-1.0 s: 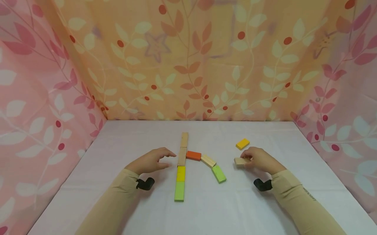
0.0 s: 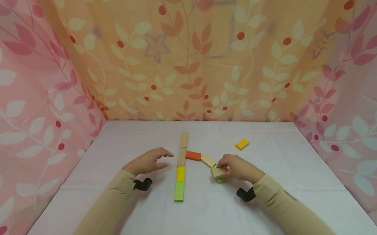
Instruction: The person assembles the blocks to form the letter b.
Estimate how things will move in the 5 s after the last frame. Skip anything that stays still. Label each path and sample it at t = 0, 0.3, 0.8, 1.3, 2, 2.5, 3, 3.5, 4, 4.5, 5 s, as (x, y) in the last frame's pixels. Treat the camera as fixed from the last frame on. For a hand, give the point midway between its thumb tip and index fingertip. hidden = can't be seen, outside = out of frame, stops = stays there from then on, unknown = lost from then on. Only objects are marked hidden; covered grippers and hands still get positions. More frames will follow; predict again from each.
plain wooden block: (219, 172) (208, 178) (199, 189) (194, 195) stops
right hand: (219, 174) (210, 181) (200, 191) (194, 196) (191, 196) (191, 197) (191, 199) (198, 184) (214, 164) (225, 157) (237, 152)

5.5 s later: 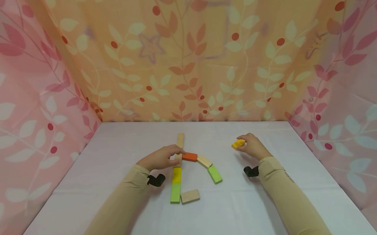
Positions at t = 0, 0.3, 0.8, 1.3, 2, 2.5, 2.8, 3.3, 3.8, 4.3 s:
yellow block: (239, 144) (238, 144) (238, 144) (238, 144) (235, 146) (226, 149) (220, 153) (212, 170) (208, 180) (207, 186)
left hand: (183, 159) (182, 160) (179, 159) (177, 161) (176, 162) (175, 164) (174, 164) stops
right hand: (237, 145) (238, 144) (239, 144) (238, 145) (236, 147) (226, 150) (220, 154) (210, 172) (207, 183) (205, 190)

